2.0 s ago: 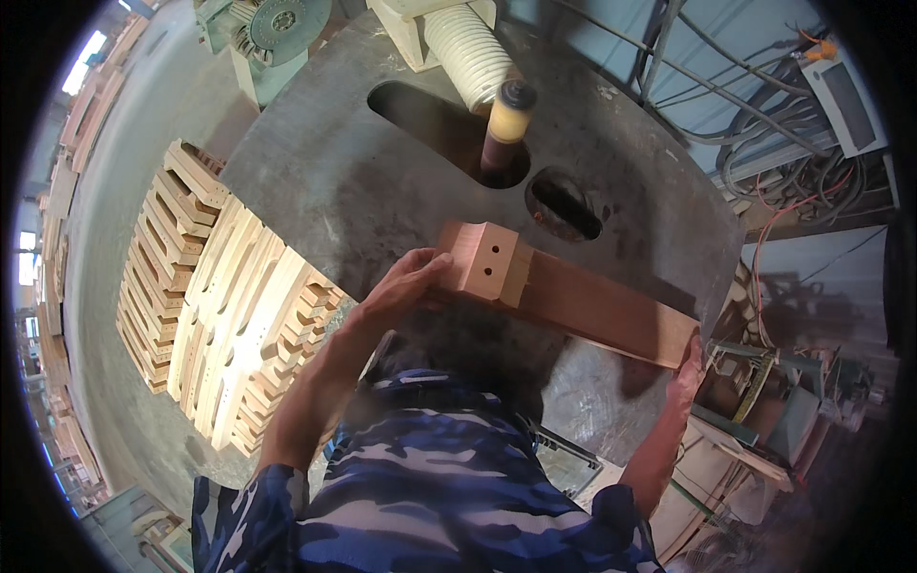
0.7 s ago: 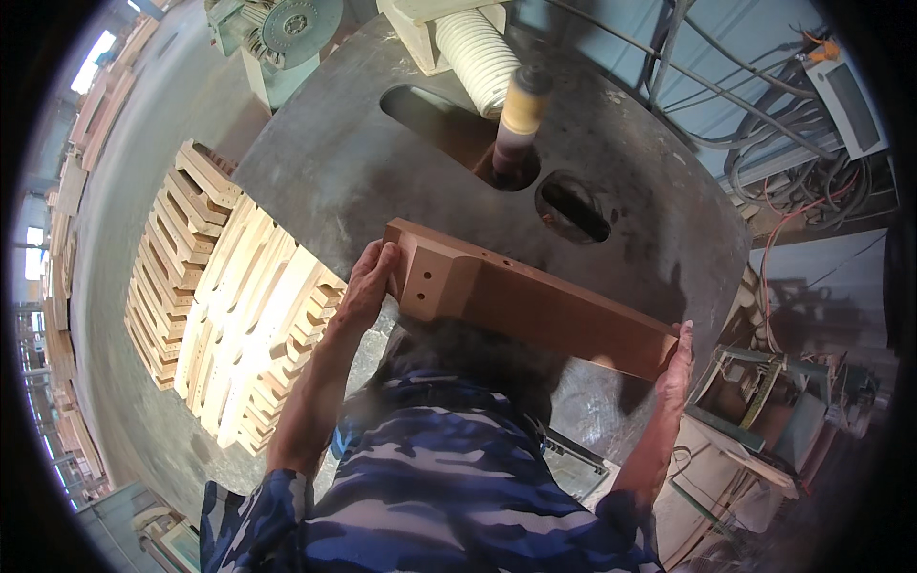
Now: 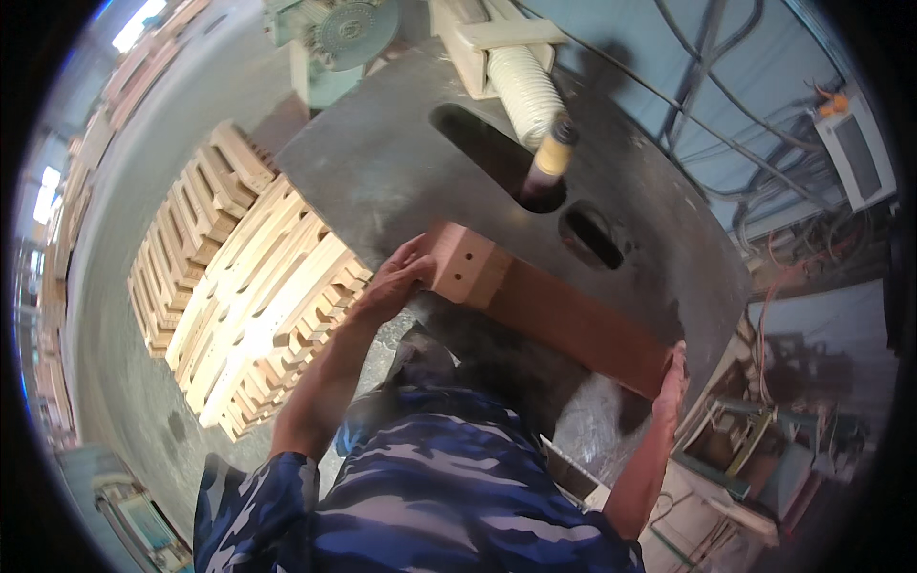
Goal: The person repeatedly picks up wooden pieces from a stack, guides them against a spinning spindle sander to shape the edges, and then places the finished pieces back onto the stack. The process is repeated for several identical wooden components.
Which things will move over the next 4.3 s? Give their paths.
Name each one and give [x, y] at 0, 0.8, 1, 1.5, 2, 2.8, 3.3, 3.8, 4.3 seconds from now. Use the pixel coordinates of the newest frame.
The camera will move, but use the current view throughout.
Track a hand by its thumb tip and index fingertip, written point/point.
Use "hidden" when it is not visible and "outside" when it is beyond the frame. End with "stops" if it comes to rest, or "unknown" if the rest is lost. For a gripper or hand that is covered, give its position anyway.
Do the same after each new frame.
curved wooden piece with drilled holes: [552, 311] [467, 267] [344, 312] [228, 397] [188, 451] [239, 419] [243, 395] [252, 400] [267, 401]
left hand: [430, 258]/[435, 239] [179, 384]/[223, 265] [228, 399]/[237, 346] [196, 439]/[200, 419] [195, 465]/[185, 460] [230, 427]/[226, 418] [235, 400]/[233, 392] [229, 415]/[237, 433] [226, 427]/[224, 432]
right hand: [687, 344]/[675, 349] [662, 313]/[641, 296] [562, 305]/[538, 298] [318, 360]/[321, 361] [308, 349]/[318, 349] [332, 400]/[346, 402] [313, 426]/[333, 429] [303, 418]/[325, 420] [313, 417]/[334, 421]

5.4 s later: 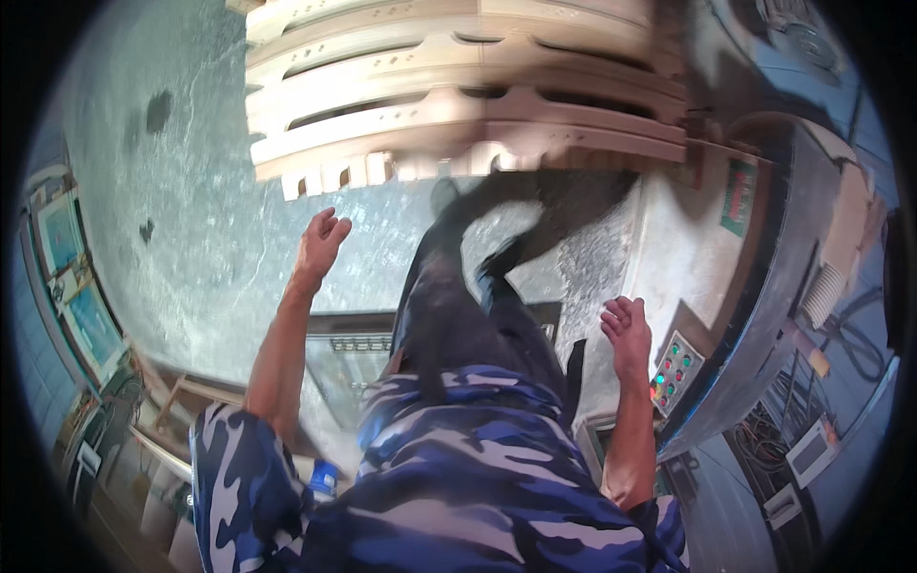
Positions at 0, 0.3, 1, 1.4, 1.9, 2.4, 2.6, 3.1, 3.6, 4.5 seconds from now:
left hand: [349, 223]/[334, 213] [611, 277]/[603, 225] [743, 382]/[741, 349] [693, 377]/[714, 361] [645, 396]/[650, 380] [673, 421]/[686, 421] [673, 423]/[688, 426] [670, 419]/[686, 427] [670, 418]/[686, 426] [672, 411]/[688, 422]
right hand: [637, 299]/[618, 298] [638, 276]/[599, 244] [703, 332]/[699, 295] [700, 353]/[694, 335] [659, 414]/[653, 410] [641, 399]/[641, 389] [647, 387]/[647, 376] [649, 375]/[648, 367] [642, 371]/[646, 366] [454, 442]/[449, 431]

